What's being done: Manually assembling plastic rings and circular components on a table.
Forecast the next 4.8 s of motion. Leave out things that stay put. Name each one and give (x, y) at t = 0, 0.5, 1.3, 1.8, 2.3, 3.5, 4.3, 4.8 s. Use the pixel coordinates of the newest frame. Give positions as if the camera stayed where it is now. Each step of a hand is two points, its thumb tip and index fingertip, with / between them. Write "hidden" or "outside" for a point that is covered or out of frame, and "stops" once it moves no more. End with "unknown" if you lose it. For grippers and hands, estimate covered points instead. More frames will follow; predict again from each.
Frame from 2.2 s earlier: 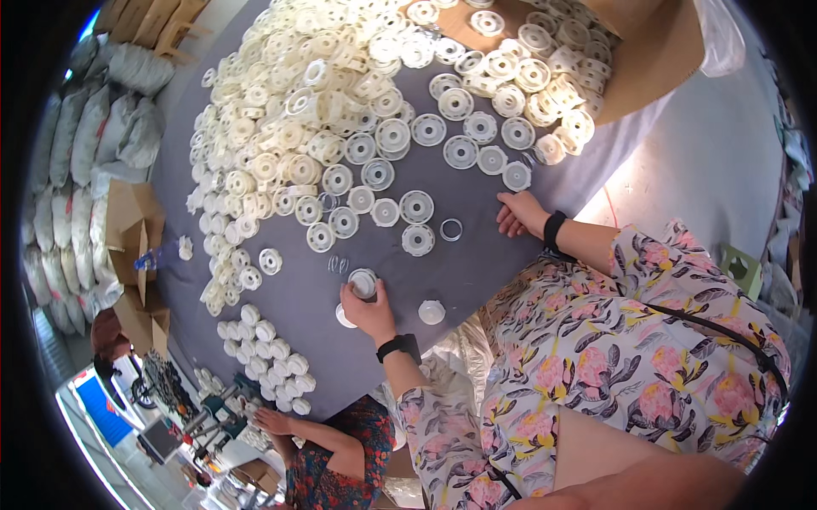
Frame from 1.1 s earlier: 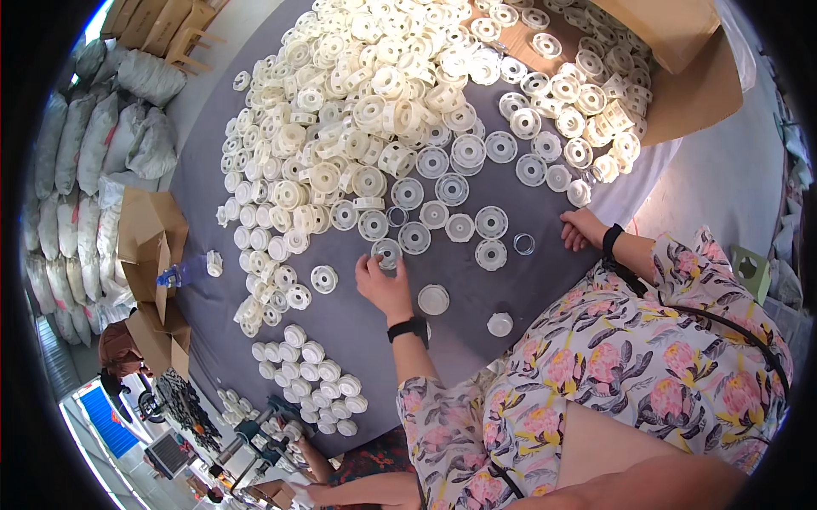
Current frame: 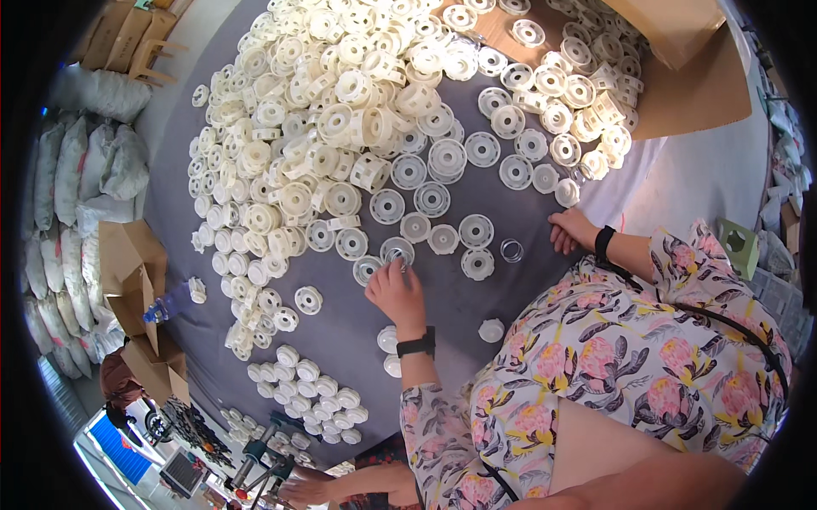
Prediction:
white plastic cap: (492, 330) (489, 327) (396, 259) (419, 284) (396, 316) stops
white plastic cap: (443, 238) (443, 238) (443, 238) (443, 238) (440, 240) (417, 272) (349, 312) (349, 312)
white plastic disc with hole: (397, 252) (397, 252) (397, 252) (419, 287) hidden hidden hidden hidden
left hand: (406, 267)/(396, 258) (488, 339)/(489, 315) (411, 258)/(384, 249) (425, 294)/(400, 280) (491, 243)/(474, 215) (425, 275)/(399, 263) (420, 247)/(405, 232) (408, 247)/(389, 233)

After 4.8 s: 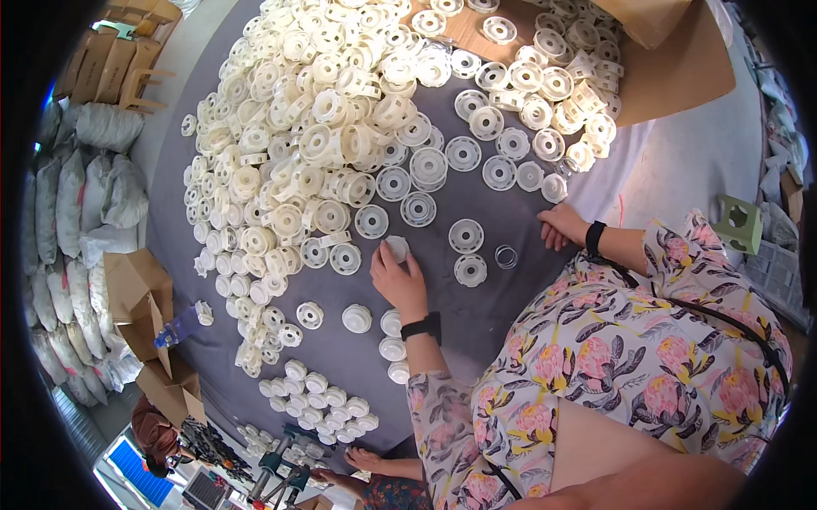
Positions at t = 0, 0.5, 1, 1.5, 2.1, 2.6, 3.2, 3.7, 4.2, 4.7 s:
white plastic cap: (396, 249) (423, 211) (367, 322) stops
metal coil spring: (506, 258) (506, 258) (506, 258) (492, 250) (449, 231) stops
left hand: (402, 256)/(382, 244) (431, 224)/(409, 206) (445, 289)/(423, 274) (499, 263)/(491, 255) (496, 329)/(482, 330) (519, 367)/(512, 373) (461, 369)/(452, 378) (458, 378)/(445, 381) (447, 356)/(434, 356) (448, 354)/(436, 349)
right hand: (540, 215)/(545, 237) (541, 214)/(547, 237) (540, 211)/(546, 234) (535, 212)/(540, 235) (535, 202)/(540, 222) (517, 294)/(510, 295) (465, 329)/(464, 325) (453, 322)/(455, 323) (462, 324)/(465, 313) (463, 313)/(465, 312)

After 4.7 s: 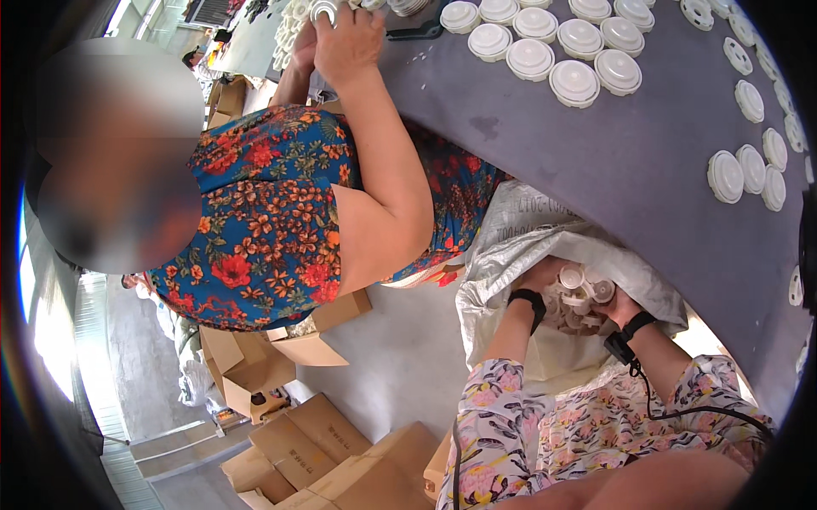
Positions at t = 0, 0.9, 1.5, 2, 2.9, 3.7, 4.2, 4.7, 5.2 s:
white plastic disc with hole: (783, 266) (783, 266) (783, 266) (783, 266) (783, 266) (783, 266) (783, 266) (778, 248) (748, 196)
handful of white plastic caps: (578, 293) (601, 289) (555, 319) (639, 285) hidden hidden hidden hidden hidden
white plastic cap: hidden hidden hidden hidden hidden (711, 186) (755, 222) (743, 245) (707, 189)
left hand: (572, 254)/(562, 234) (591, 272)/(570, 255) (553, 311)/(528, 291) (614, 281)/(581, 241) (798, 213)/(782, 183) (710, 197)/(718, 169) (751, 231)/(758, 213) (738, 253)/(749, 238) (703, 202)/(714, 185)
right hand: (616, 268)/(601, 269) (617, 256)/(601, 260) (561, 304)/(554, 304) (634, 258)/(613, 255) unknown

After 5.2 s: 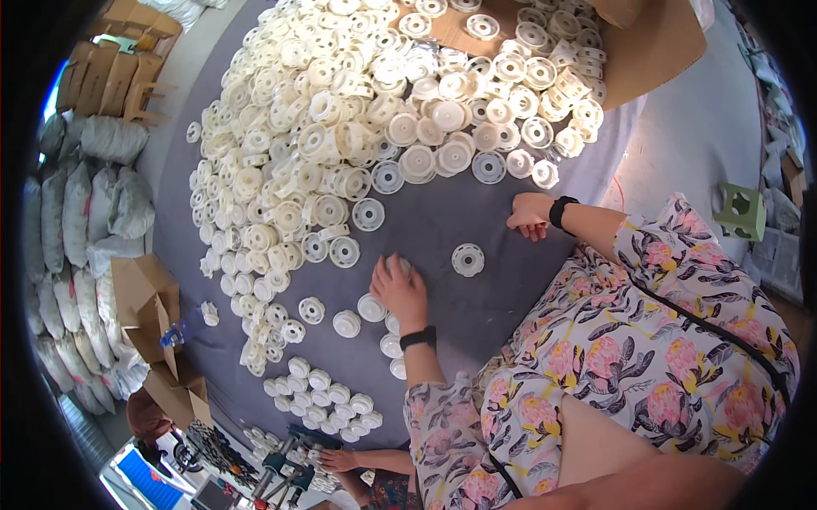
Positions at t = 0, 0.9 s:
white plastic cap: (371, 307) (343, 360)
white plastic cap: (400, 268) (348, 331)
left hand: (412, 271)/(395, 254) (377, 329)/(352, 318)

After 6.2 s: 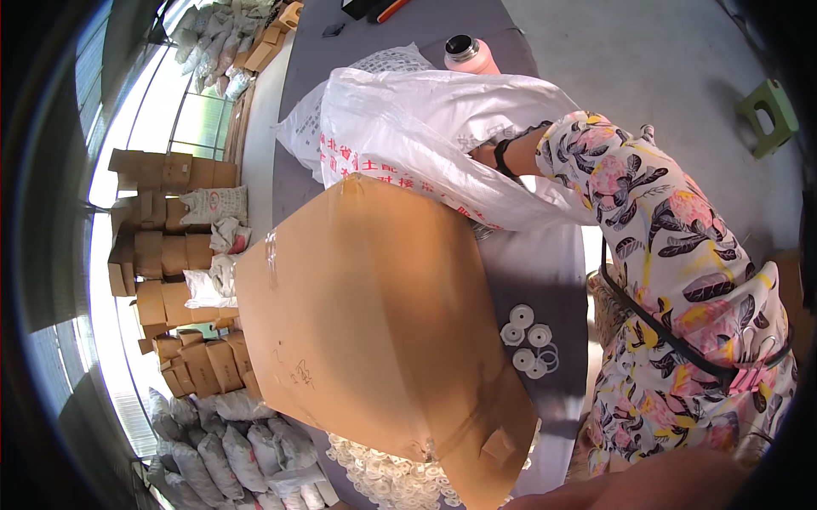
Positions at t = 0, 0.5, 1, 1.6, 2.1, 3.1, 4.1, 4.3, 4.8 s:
bunch of metal springs: hidden (488, 186) (481, 182) (505, 206) (495, 236) (507, 232) (437, 381) (423, 379) (408, 417)
right hand: (449, 59)/(449, 59) (507, 222)/(496, 214) (498, 205)/(487, 201) (493, 215)/(486, 206) (516, 217)/(511, 216) (500, 225)/(491, 222) (427, 380)/(427, 374) (419, 369)/(414, 359) (420, 424)/(421, 420)

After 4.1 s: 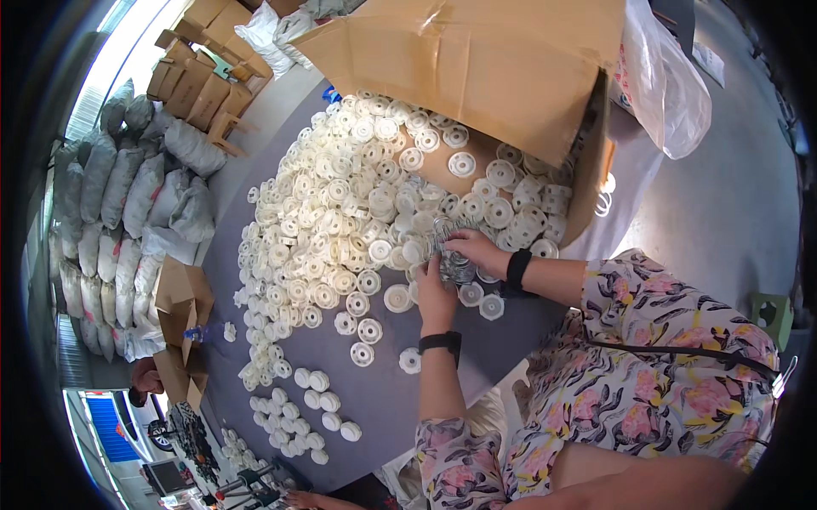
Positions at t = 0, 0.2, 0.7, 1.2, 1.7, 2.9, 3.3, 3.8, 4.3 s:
bunch of metal springs: (454, 255) (443, 242) (407, 260) stops
small tangle of metal springs: hidden hidden (400, 272) (378, 336) (396, 318) (401, 321) (398, 330) (391, 336) (377, 325)
metal coil spring: hidden hidden hidden (334, 361) (352, 331) (350, 343) stops
white plastic disc with hole: (369, 330) (369, 330) (369, 330) (369, 330) (363, 329) (351, 343) stops
left hand: (449, 282)/(442, 254) (427, 272)/(418, 247) (403, 282)/(400, 268) (347, 361)/(347, 359) (370, 341)/(356, 323) (404, 337)/(394, 324) (407, 338)/(399, 321) (403, 346)/(400, 324) (364, 332)/(370, 321)
right hand: (449, 245)/(446, 242) (452, 229)/(449, 218) (405, 279)/(405, 277) (380, 344)/(375, 332) (392, 333)/(388, 320) (391, 349)/(396, 322) (393, 334)/(395, 323) (382, 338)/(385, 340) (384, 331)/(389, 310)

